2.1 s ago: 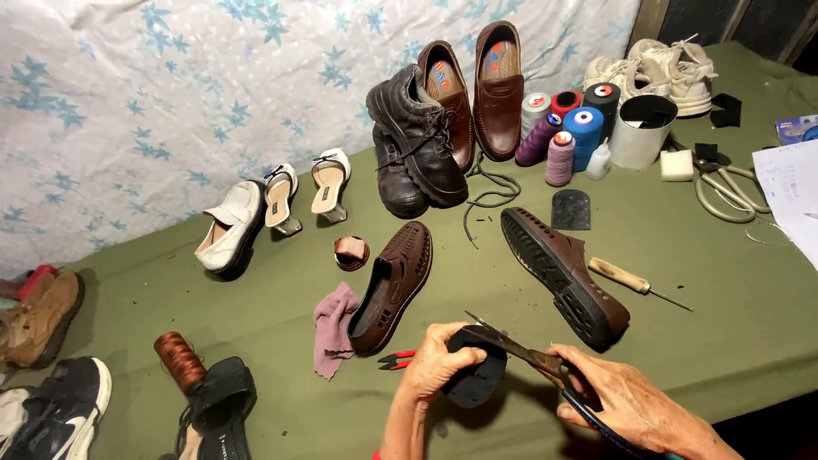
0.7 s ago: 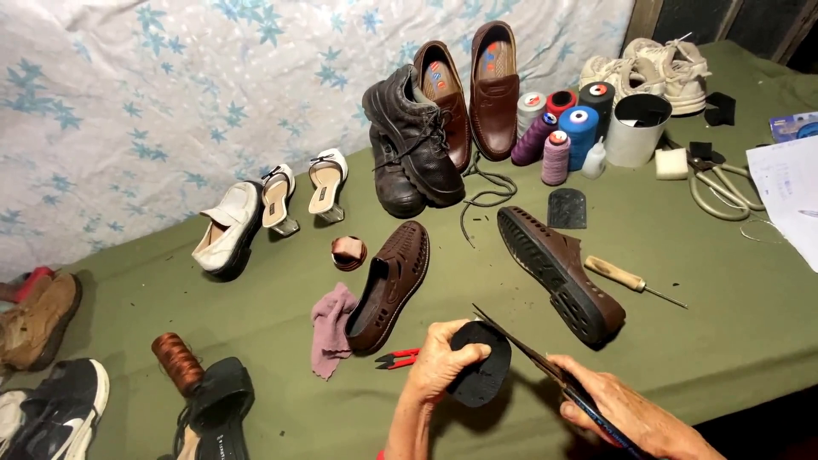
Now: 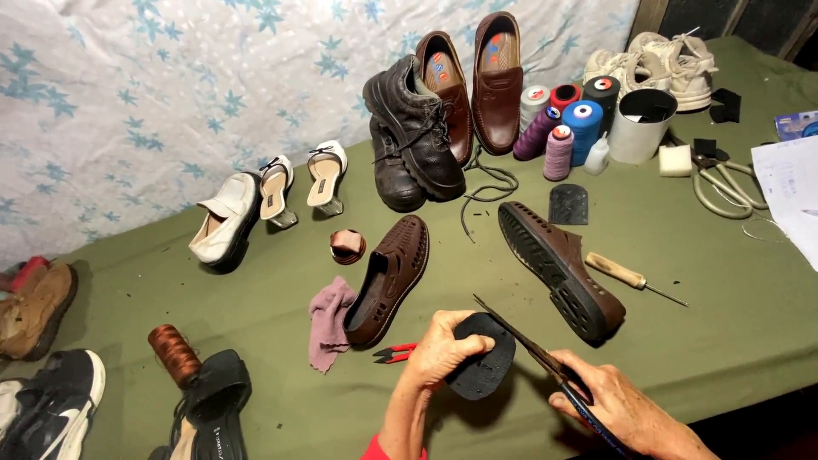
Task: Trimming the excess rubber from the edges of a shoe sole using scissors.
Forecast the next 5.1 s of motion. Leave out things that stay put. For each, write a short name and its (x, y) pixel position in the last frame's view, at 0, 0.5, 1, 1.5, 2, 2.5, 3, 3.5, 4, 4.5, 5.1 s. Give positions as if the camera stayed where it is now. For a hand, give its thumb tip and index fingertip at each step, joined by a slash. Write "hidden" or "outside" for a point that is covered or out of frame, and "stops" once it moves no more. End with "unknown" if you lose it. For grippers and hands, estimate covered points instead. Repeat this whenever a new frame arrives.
black rubber heel piece: (482, 356) (487, 360) (489, 352) (490, 357) (487, 357) (479, 360) (473, 361) (478, 345) (480, 314) (462, 322) (463, 321)
large dark-handled scissors: (552, 365) (557, 367) (559, 366) (555, 368) (554, 367) (552, 367) (551, 369) (553, 364) (551, 349) (541, 368) (530, 364)
left hand: (489, 342)/(490, 342) (494, 344)/(497, 342) (494, 339)/(496, 337) (497, 344)/(498, 343) (492, 344)/(490, 345) (488, 348)/(491, 347) (485, 351)/(487, 348) (479, 346)/(486, 340) (473, 335)/(467, 319) (474, 332)/(449, 308) (475, 328)/(454, 309)
right hand: (549, 397)/(544, 373) (562, 393)/(540, 371) (556, 395)/(540, 363) (557, 394)/(544, 380) (554, 393)/(546, 380) (559, 399)/(546, 381) (557, 399)/(541, 380) (550, 390)/(542, 374) (545, 377)/(541, 353) (537, 396)/(535, 363) (523, 394)/(522, 370)

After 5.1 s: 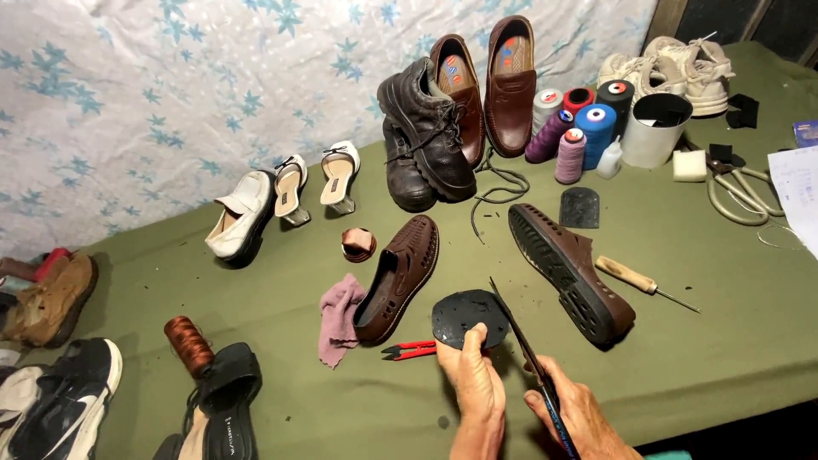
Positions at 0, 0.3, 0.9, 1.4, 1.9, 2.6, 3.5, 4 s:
black rubber heel piece: (470, 319) (467, 315) (464, 310) stops
large dark-handled scissors: (537, 365) (535, 365) (532, 355) (529, 348) stops
left hand: (482, 327)/(462, 308) (480, 323)/(459, 306) (476, 318)/(455, 299) (472, 320)/(454, 301) (473, 316)/(456, 301) (464, 317)/(449, 295) (461, 324)/(451, 301) (463, 324)/(456, 304)
right hand: (529, 395)/(529, 371) (525, 391)/(529, 374) (521, 377)/(522, 364) (524, 373)/(521, 353) (517, 370)/(518, 360) (522, 372)/(522, 365) (525, 379)/(537, 373) (521, 372)/(526, 362)

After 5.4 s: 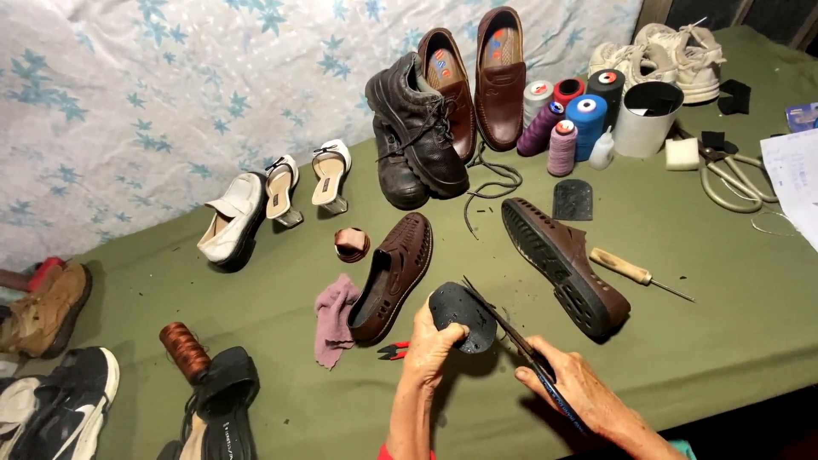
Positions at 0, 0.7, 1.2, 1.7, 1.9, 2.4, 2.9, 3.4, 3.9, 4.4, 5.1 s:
black rubber heel piece: (463, 317) (473, 331) (483, 345) (475, 337) (473, 332) (475, 335) (478, 337) (476, 336) (479, 340) stops
left hand: (465, 332)/(463, 301) (472, 346)/(471, 314) (477, 359)/(478, 336) (467, 352)/(465, 331) (468, 346)/(463, 331) (470, 347)/(465, 334) (475, 348)/(469, 335) (473, 347)/(466, 336) (475, 350)/(469, 335) stops
right hand: (518, 373)/(528, 365) (533, 379)/(529, 350) (534, 385)/(532, 347) (534, 378)/(532, 360) (534, 375)/(532, 359) (531, 381)/(528, 348) (526, 382)/(528, 358) (528, 392)/(533, 347) (525, 388)/(532, 369) (527, 387)/(526, 365) (528, 380)/(534, 373)

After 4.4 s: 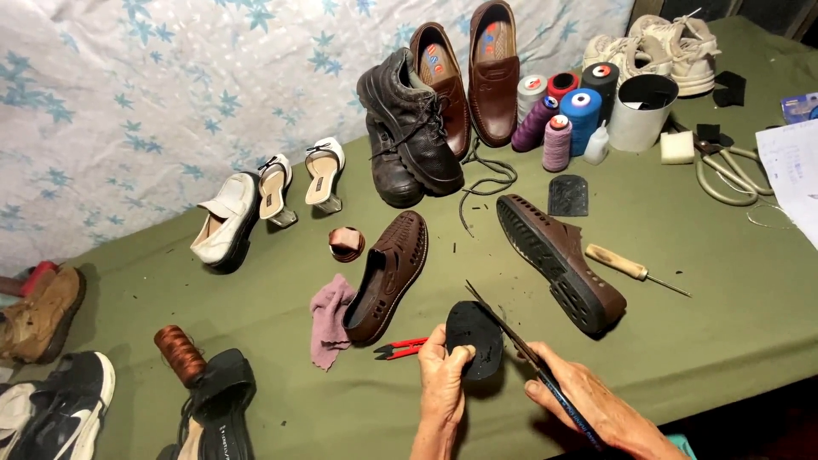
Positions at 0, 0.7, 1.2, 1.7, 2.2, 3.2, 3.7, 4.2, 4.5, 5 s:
black rubber heel piece: (476, 340) (478, 341) (472, 343) (469, 355) (472, 360) (471, 363) (425, 336) (415, 297) (391, 278) (375, 271)
large dark-handled scissors: (529, 354) (529, 353) (529, 353) (539, 356) (543, 356) (549, 366) (539, 346) (540, 329) (518, 315) (494, 335)
brown perforated loafer: (387, 277) (387, 277) (387, 277) (387, 277) (387, 277) (387, 277) (387, 277) (391, 270) (390, 255) (406, 255)
left hand: (470, 352)/(467, 336) (474, 351)/(469, 334) (465, 355)/(460, 343) (456, 363)/(457, 354) (458, 363)/(461, 355) (455, 366)/(461, 359) (414, 344)/(418, 336) (399, 297)/(393, 299) (379, 282)/(375, 290) (376, 282)/(375, 271)
right hand: (525, 384)/(523, 362) (526, 377)/(532, 370) (527, 376)/(537, 375) (545, 384)/(537, 364) (547, 392)/(542, 366) (556, 401)/(548, 379) (560, 369)/(533, 364) (542, 356)/(547, 322) (529, 341)/(543, 308) (512, 307)/(510, 295)

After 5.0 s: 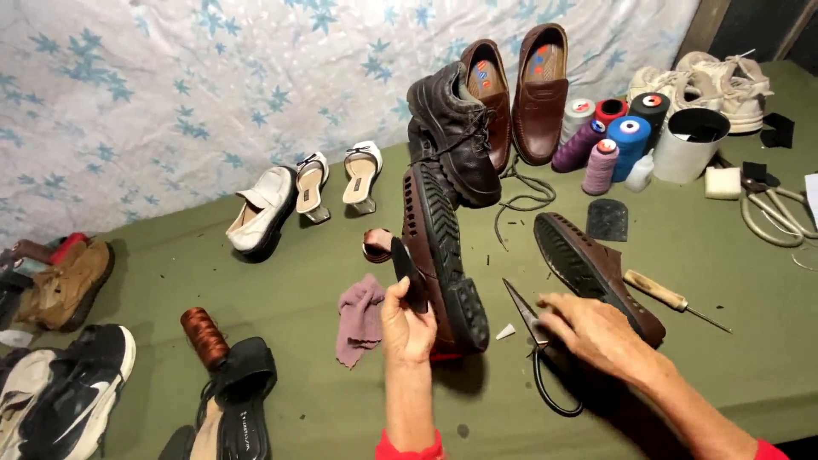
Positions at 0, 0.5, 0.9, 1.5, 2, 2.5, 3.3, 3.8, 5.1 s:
black rubber heel piece: (408, 273) (440, 284) (443, 286) (484, 311) (476, 321) (465, 321) (468, 299) (458, 313) (444, 318)
brown perforated loafer: (442, 259) (447, 262) (442, 265) (447, 294) (441, 295) (432, 296) (429, 301) (429, 299) (420, 299)
left hand: (408, 283)/(406, 273) (442, 295)/(451, 286) (438, 299)/(449, 288) (427, 309)/(429, 314) (419, 311)/(421, 319) (414, 316)/(418, 316) (408, 319)/(411, 315) (409, 319)/(412, 316) (405, 337)/(435, 318)
right hand: (543, 322)/(540, 311) (466, 303)/(479, 285) (470, 291)/(472, 287) (494, 322)/(498, 311) (485, 346)/(485, 323) (473, 344)/(474, 323) (497, 283)/(478, 292) (477, 307)/(473, 294) (455, 359)/(452, 320)

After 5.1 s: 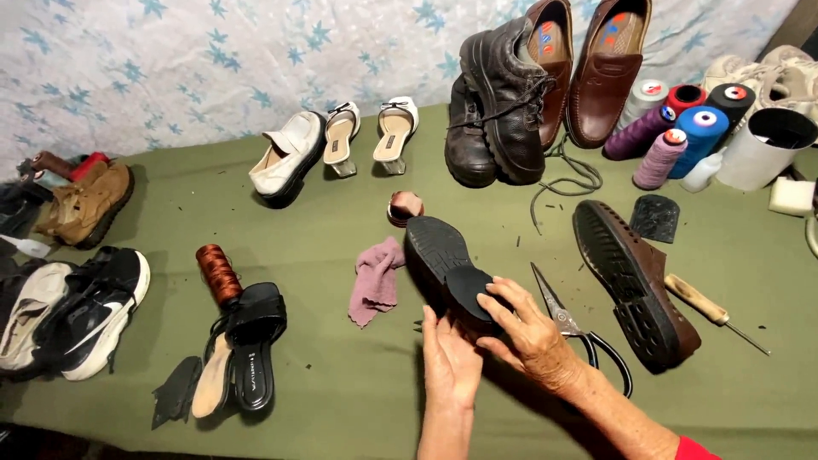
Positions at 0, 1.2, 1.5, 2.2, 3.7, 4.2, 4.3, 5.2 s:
black rubber heel piece: (472, 294) (460, 358) (457, 344) (457, 320) (503, 384) (513, 376) (511, 377) (525, 378)
large dark-handled scissors: (566, 326) (564, 327) (564, 328) (570, 323) (598, 397) (592, 391) (593, 390) (517, 305)
brown perforated loafer: (450, 271) (437, 287) (451, 291) (454, 291) (509, 298) (523, 298) (524, 300) (539, 316)
left hand: (426, 306)/(458, 292) (463, 373)/(448, 331) (454, 351)/(455, 325) (458, 321)/(457, 300) (513, 401)/(506, 335) (527, 393)/(511, 326) (523, 395)/(508, 329) (533, 378)/(526, 348)
right hand: (477, 337)/(481, 298) (558, 366)/(565, 348) (579, 380)/(594, 356) (594, 367)/(598, 332) (607, 452)/(603, 376) (596, 442)/(610, 368) (594, 442)/(610, 369) (534, 342)/(522, 298)

